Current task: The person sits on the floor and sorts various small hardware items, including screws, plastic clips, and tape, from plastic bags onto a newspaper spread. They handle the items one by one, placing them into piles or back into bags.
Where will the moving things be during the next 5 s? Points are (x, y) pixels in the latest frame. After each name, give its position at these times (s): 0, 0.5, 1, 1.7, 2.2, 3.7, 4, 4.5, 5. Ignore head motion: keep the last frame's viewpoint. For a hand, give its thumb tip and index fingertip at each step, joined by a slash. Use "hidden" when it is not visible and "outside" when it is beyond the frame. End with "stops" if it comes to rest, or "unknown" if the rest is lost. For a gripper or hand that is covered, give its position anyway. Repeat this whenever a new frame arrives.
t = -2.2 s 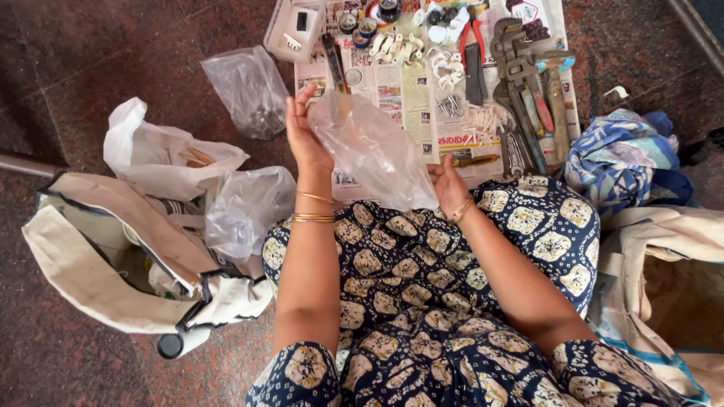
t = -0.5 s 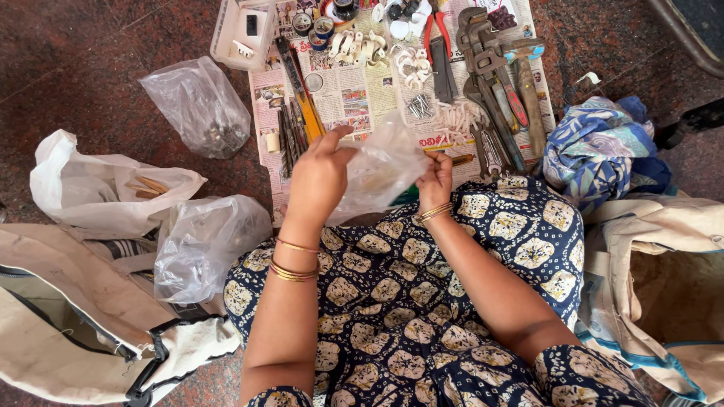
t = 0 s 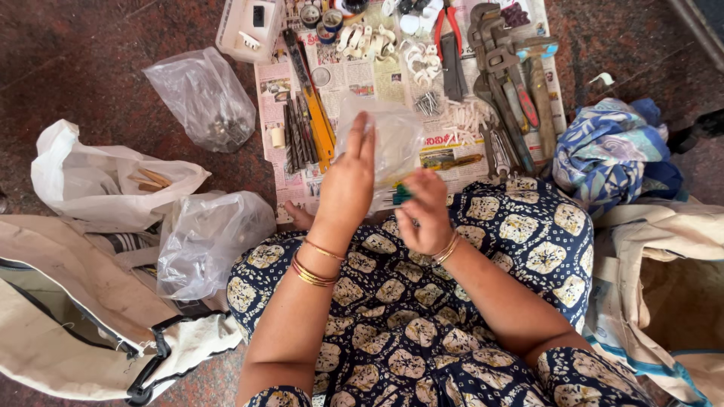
clear plastic bag: (385, 138) (381, 141) (364, 111) (354, 97) (344, 82) (272, 105) (267, 108) stops
bunch of cream plastic pipe clips: (365, 38) (365, 38) (365, 38) (365, 38) (365, 38) (365, 38) (365, 38) (356, 30) (348, 72)
left hand: (356, 166)/(363, 124) (351, 162)/(361, 121) (345, 154)/(359, 114) (319, 121)/(318, 74) (322, 121)/(326, 70) (306, 120)/(304, 86) (313, 123)/(301, 88) (310, 121)/(304, 84) (286, 117)/(276, 83)
right hand: (392, 202)/(397, 181) (395, 189)/(381, 178) (363, 161)/(371, 133) (435, 84)/(447, 71) (401, 105)/(392, 103) (367, 120)/(362, 99) (348, 73)/(356, 40) (336, 41)/(352, 29) (332, 88)/(343, 77)

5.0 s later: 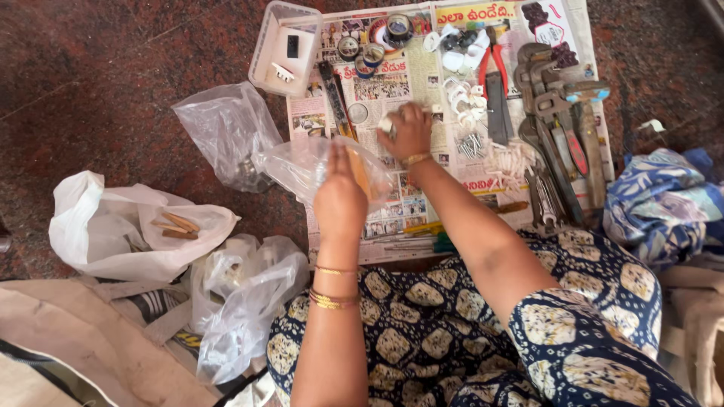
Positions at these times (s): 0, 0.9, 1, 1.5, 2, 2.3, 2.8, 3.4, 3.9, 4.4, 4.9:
clear plastic bag: (317, 170) (324, 169) (325, 168) (339, 159) (344, 156) (340, 158) stops
bunch of cream plastic pipe clips: (403, 122) (437, 195) stops
left hand: (343, 180)/(334, 143) (346, 187)/(346, 144) (350, 188)/(360, 162) (361, 186)/(352, 142) (374, 195)/(372, 145) (366, 192)/(364, 142) (363, 193)/(360, 142) (364, 193)/(362, 144) (365, 194)/(362, 144) (361, 195)/(360, 145) (356, 195)/(352, 147)
right hand: (377, 131)/(389, 118) (464, 164)/(461, 149) (466, 157)/(462, 142) (452, 154)/(453, 150) (418, 169)/(413, 155) (437, 162)/(424, 150) (445, 166)/(444, 162) (459, 153)/(446, 139) (419, 169)/(409, 163) (451, 149)/(447, 142) (431, 177)/(438, 172)

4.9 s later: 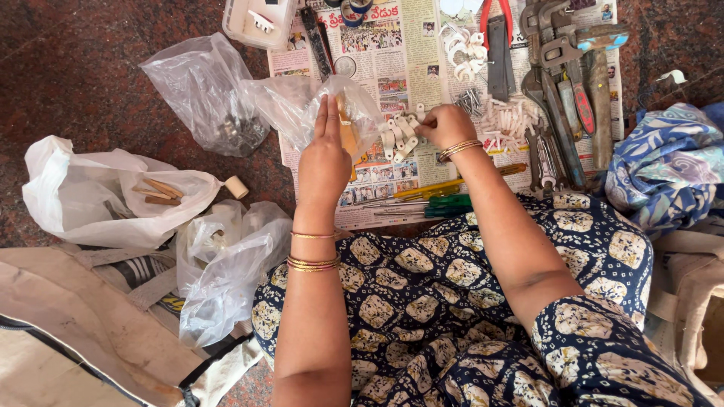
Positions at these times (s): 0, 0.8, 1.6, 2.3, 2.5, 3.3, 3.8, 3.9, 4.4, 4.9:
cream plastic pipe clip: (417, 124) (426, 109) hidden hidden hidden hidden hidden hidden hidden hidden
right hand: (418, 132)/(426, 126) (431, 115)/(432, 109) (447, 110)/(445, 103) (413, 118)/(423, 106) (415, 112)/(425, 99) (435, 103)/(431, 96) (390, 138)/(374, 128) (402, 118)/(390, 113) (438, 115)/(438, 108) (431, 109)/(436, 100)

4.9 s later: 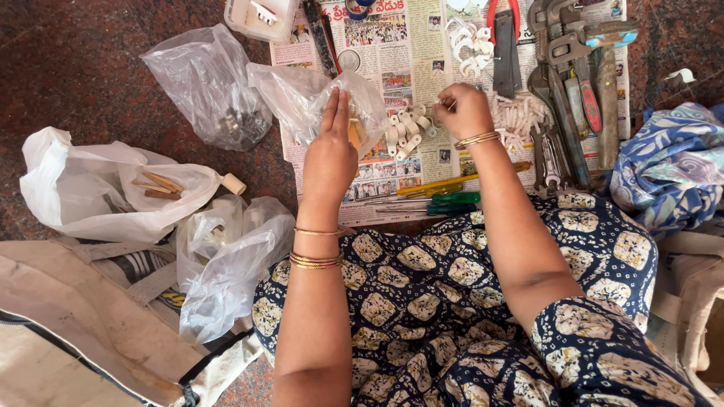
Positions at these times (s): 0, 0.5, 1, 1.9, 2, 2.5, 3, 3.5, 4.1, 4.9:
cream plastic pipe clip: hidden hidden hidden hidden hidden (422, 121) (446, 103) hidden hidden hidden
right hand: (435, 107)/(440, 98) (386, 131)/(377, 94) (449, 127)/(448, 114) (374, 139)/(363, 112) (391, 129)/(376, 107) (428, 128)/(433, 119) (452, 113)/(453, 101) (396, 111)/(390, 98) (427, 105)/(433, 104) (393, 121)/(383, 107)

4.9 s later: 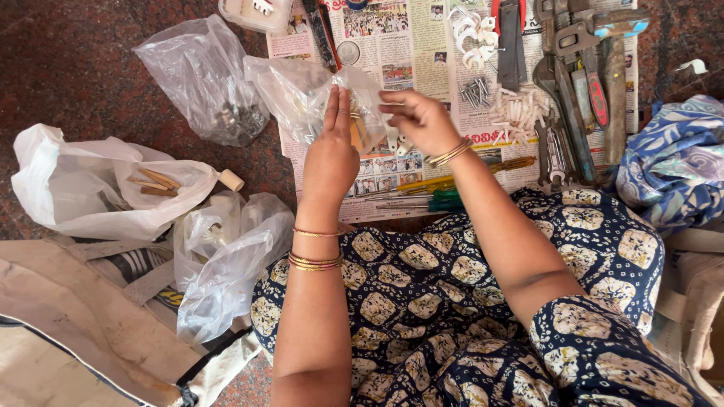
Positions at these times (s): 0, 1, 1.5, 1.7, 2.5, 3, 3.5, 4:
cream plastic pipe clip: hidden (420, 139) (420, 142) (424, 146) (434, 125) (434, 115) hidden hidden
right hand: (393, 116)/(382, 103) (431, 138)/(437, 131) (425, 146)/(428, 136) (429, 147)/(432, 140) (437, 127)/(444, 118) (437, 126)/(442, 116) (395, 104)/(390, 101) (411, 131)/(423, 119)

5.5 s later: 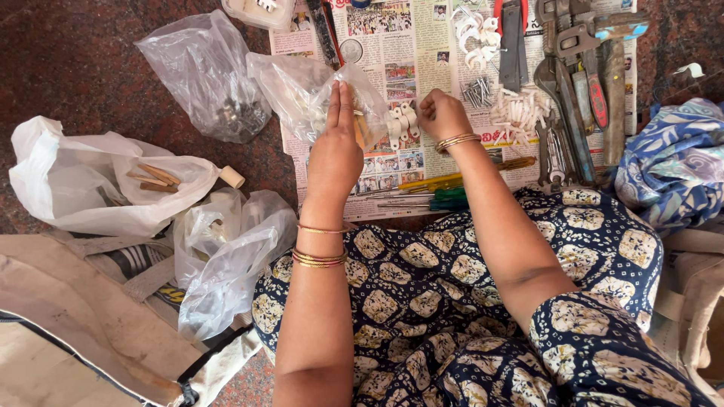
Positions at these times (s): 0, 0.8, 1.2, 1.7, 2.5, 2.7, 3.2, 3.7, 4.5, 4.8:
bunch of cream plastic pipe clips: (402, 123) (402, 123) (402, 123) (402, 123) (402, 123) (402, 123) (402, 123) (411, 119) (423, 114) (424, 109)
cream plastic pipe clip: (413, 113) (423, 101) (430, 95) hidden hidden hidden hidden hidden hidden hidden
right hand: (419, 115)/(425, 109) (435, 92)/(431, 86) (436, 90)/(433, 79) (385, 120)/(378, 100) (413, 133)/(422, 108) (411, 133)/(423, 105) (416, 137)/(423, 109) (376, 119)/(368, 89) (418, 124)/(427, 117) (418, 121)/(427, 115)

